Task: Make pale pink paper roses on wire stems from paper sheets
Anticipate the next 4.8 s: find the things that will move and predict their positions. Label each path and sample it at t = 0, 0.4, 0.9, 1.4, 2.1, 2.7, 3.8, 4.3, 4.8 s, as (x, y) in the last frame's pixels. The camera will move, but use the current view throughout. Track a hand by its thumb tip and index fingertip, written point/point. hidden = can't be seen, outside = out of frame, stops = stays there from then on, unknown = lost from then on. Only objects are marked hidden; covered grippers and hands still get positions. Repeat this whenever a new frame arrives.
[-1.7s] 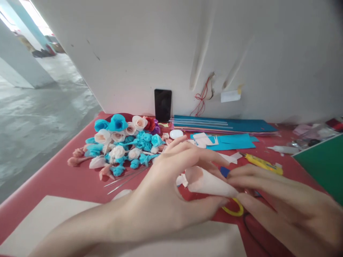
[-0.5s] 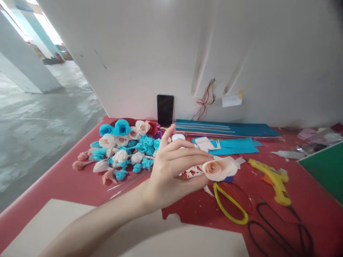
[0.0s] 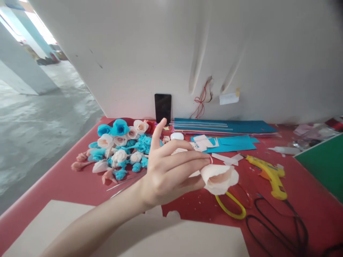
pale pink paper rose on wire stem: (219, 178) (207, 155) (204, 160) (210, 165) (230, 210) hidden hidden (219, 176) (214, 178)
left hand: (209, 168)/(213, 170) (219, 173)/(209, 182) (230, 190)/(214, 174) (222, 194)/(223, 175) (226, 218)/(220, 218) unknown

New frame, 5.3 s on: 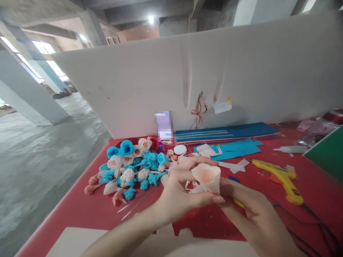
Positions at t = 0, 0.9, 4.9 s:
pale pink paper rose on wire stem: (207, 178) (228, 204) hidden
left hand: (231, 201)/(220, 194) (220, 225)/(224, 215) unknown
right hand: (216, 196)/(202, 188) (184, 140)/(187, 141) (167, 126)/(170, 124)

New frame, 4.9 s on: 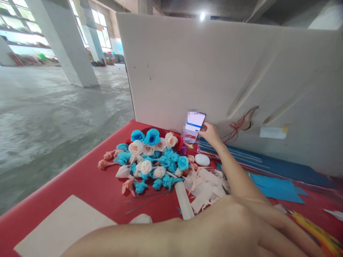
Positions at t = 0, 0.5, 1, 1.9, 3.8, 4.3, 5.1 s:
pale pink paper rose on wire stem: hidden hidden (311, 250) outside hidden outside outside
right hand: (196, 128)/(199, 126) (201, 136)/(203, 135) outside/(272, 240) outside unknown

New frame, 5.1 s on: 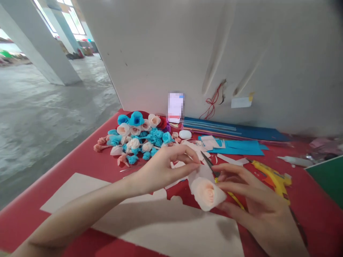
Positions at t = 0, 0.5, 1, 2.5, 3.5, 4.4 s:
pale pink paper rose on wire stem: (208, 194) (260, 176) (244, 172) (231, 161) (232, 158) (232, 163)
pale pink paper petal: (199, 176) (232, 163) (227, 149) (217, 164) (220, 162) (244, 171)
left hand: (197, 165)/(197, 169) (240, 180)/(258, 163) (225, 153)/(237, 181) (237, 172)/(251, 162) (239, 175)/(241, 172) (235, 182)/(240, 178)
right hand: (217, 198)/(212, 189) (250, 189)/(241, 180) (234, 181)/(224, 182) (223, 178)/(215, 164) (226, 176)/(221, 173) (226, 183)/(226, 195)

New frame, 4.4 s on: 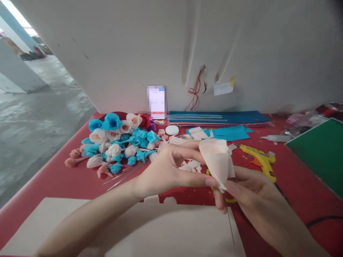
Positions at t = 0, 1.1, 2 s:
pale pink paper rose on wire stem: (217, 160) (211, 189) (210, 188)
pale pink paper petal: (229, 167) (216, 205) (216, 206)
left hand: (221, 184)/(226, 178) (216, 200)/(225, 202) (219, 202)/(224, 202)
right hand: (213, 184)/(214, 199) (227, 203)/(225, 216) (225, 203)/(226, 216)

